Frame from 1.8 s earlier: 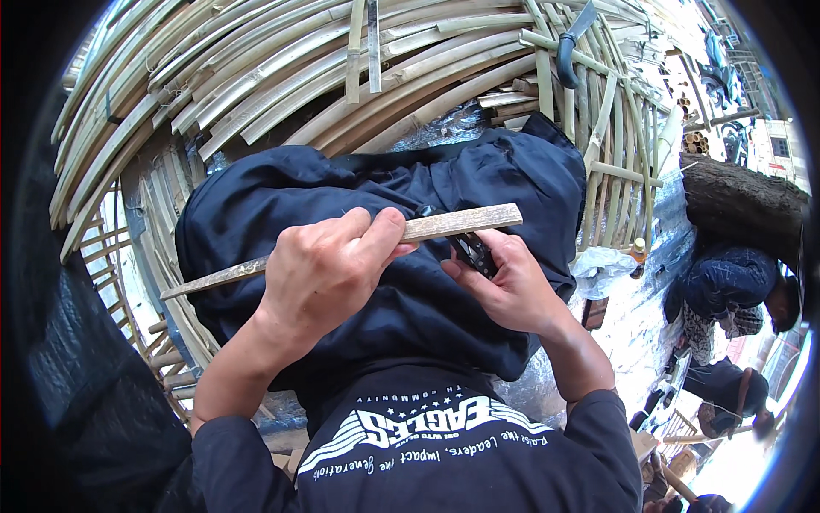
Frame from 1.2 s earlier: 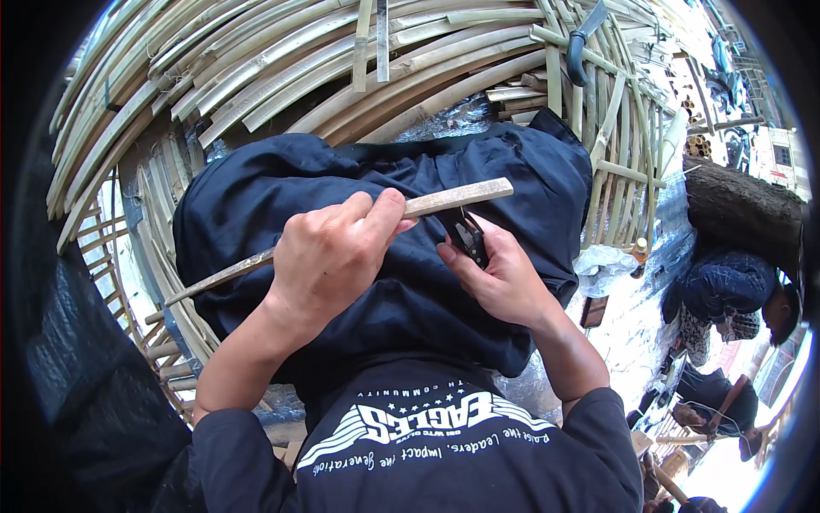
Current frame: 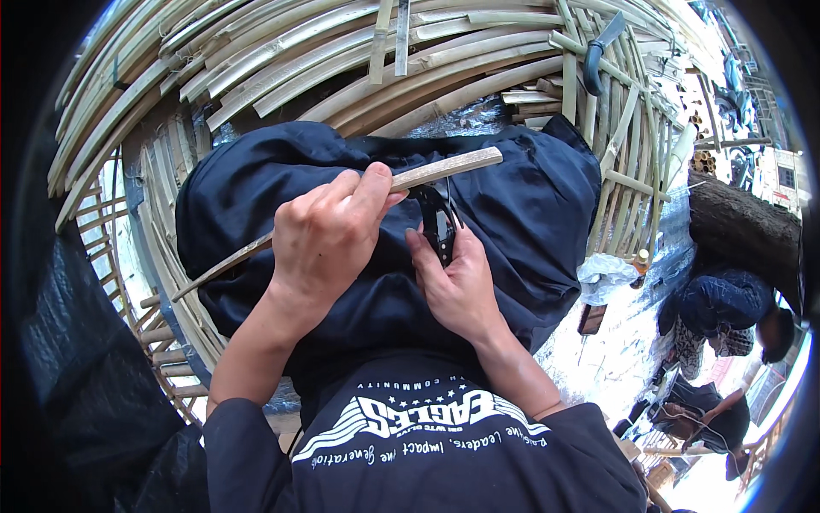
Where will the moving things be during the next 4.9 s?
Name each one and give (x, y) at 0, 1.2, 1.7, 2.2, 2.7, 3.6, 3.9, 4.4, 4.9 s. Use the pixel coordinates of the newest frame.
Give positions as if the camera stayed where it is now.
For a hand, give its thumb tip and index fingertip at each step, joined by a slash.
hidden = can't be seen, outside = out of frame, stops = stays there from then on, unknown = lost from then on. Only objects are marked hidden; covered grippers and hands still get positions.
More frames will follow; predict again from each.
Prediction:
weathered bamboo strip: (333, 209) (312, 204) (291, 210) (301, 189) (307, 192) (273, 200) (206, 148) (263, 199) (261, 225)
black multi-tool pliers: (439, 228) (441, 213) (454, 187) (452, 190) (451, 186) (463, 188) (467, 205) (480, 183) (472, 174)
small metal nail: (448, 187) (440, 173) (434, 152) (438, 145) (453, 142) (464, 159) (467, 163) (491, 140) (483, 132)
left hand: (383, 191)/(371, 184) (377, 175)/(360, 170) (363, 180)/(342, 175) (373, 166)/(354, 156) (381, 166)/(357, 163) (318, 116)/(300, 124) (246, 102)/(236, 97) (320, 158)/(303, 154) (333, 162)/(319, 163)
right hand: (406, 240)/(418, 246) (428, 220)/(436, 216) (427, 201)/(434, 195) (435, 202)/(442, 192) (430, 212)/(437, 203) (434, 221)/(434, 209) (445, 230)/(453, 225) (447, 203)/(460, 198) (444, 184)/(458, 185)

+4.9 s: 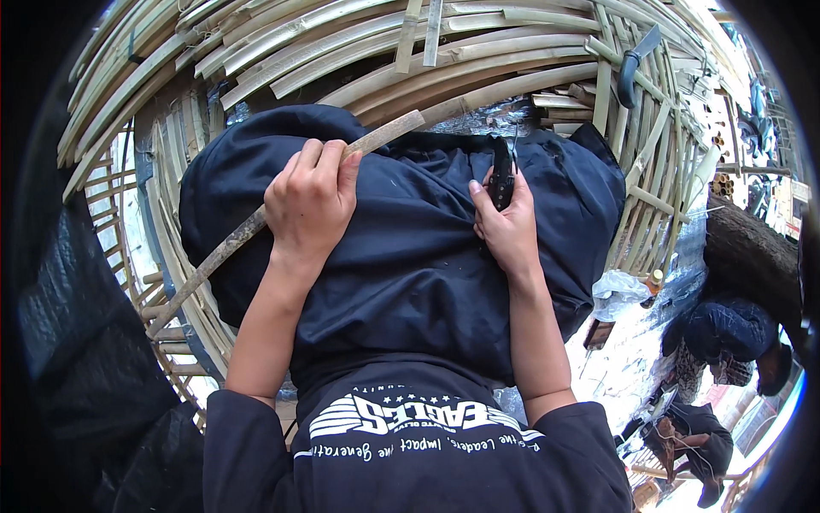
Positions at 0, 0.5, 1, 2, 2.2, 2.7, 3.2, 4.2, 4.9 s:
weathered bamboo strip: (272, 210) (265, 202) (266, 205) (232, 146) (221, 110) (275, 73) (283, 35) (303, 63) (286, 39)
black multi-tool pliers: (501, 177) (492, 180) (491, 181) (484, 183) (483, 184) (475, 193) stops
small metal nail: (516, 135) (496, 129) (490, 128) (480, 125) (478, 127) (466, 145) stops
left hand: (355, 150)/(340, 149) (352, 142)/(336, 143) (355, 141)/(338, 142) (332, 65)/(311, 79) (343, 39)/(319, 46) (422, 22)/(394, 23) (466, 9)/(439, 9) (376, 37)/(383, 16) (361, 18)/outside
right hand: (470, 184)/(485, 187) (463, 187)/(476, 187) (461, 187)/(473, 184) (455, 190)/(466, 183) (457, 193)/(469, 187) (453, 203)/(464, 193) (453, 209)/(465, 196) stops

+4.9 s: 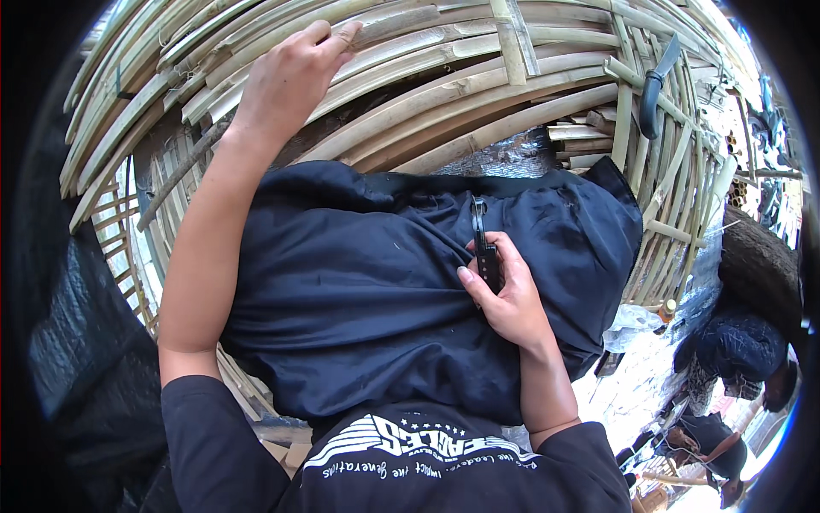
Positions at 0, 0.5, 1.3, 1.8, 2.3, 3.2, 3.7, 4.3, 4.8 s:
weathered bamboo strip: (272, 80) (269, 68) (261, 70) (285, 60) stops
black multi-tool pliers: (486, 254) (485, 261) (484, 258) (500, 241) (458, 103) (456, 148) (450, 139) stops
small metal nail: (473, 199) (475, 200) (475, 201) (507, 183) (466, 45) (454, 115) (437, 93) (436, 83) hidden
left hand: (350, 53)/(363, 19) (339, 37)/(351, 11) (342, 29)/(346, 2) (411, 94)/(395, 82) (349, 22)/(337, 28) (346, 30)/(335, 30) (400, 43)/(392, 45) (436, 84)/(433, 83) (449, 92)/(446, 89)
right hand: (460, 271)/(473, 252) (459, 280)/(472, 255) (459, 281)/(470, 253) (473, 255)/(482, 234) (426, 125)/(444, 102) (437, 168)/(445, 143) (424, 153)/(436, 135) (417, 147)/(429, 129) (413, 149)/(428, 136)

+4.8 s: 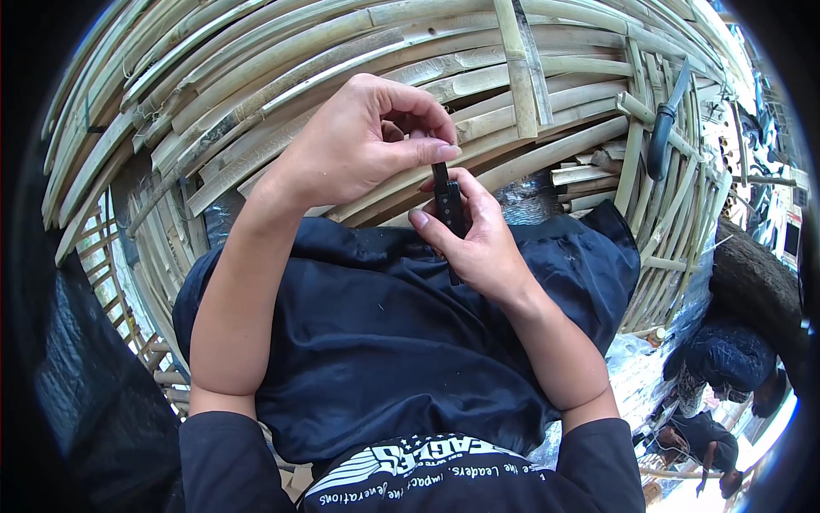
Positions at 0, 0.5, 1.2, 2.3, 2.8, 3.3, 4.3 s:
small metal nail: hidden hidden (449, 132) hidden hidden (340, 47) hidden
left hand: (452, 156)/(448, 148) (457, 154)/(447, 145) (451, 152)/(445, 143) (393, 84)/(396, 69) (304, 62)/(302, 57) (340, 56)/(348, 45) (356, 30)/(355, 33)
right hand: (409, 216)/(425, 192) (407, 221)/(422, 197) (411, 218)/(424, 195) (427, 197)/(434, 188) (416, 216)/(424, 200) (417, 220)/(425, 201) (410, 222)/(421, 202)

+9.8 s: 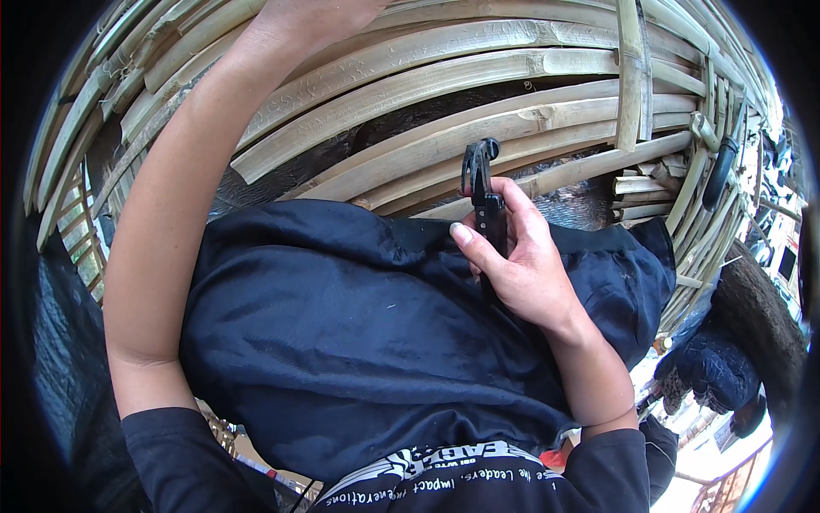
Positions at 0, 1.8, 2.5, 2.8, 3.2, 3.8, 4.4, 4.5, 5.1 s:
black multi-tool pliers: (487, 213) outside outside outside outside (560, 2) outside outside outside
right hand: (452, 231)/(464, 204) (579, 10)/outside outside outside outside outside outside outside outside

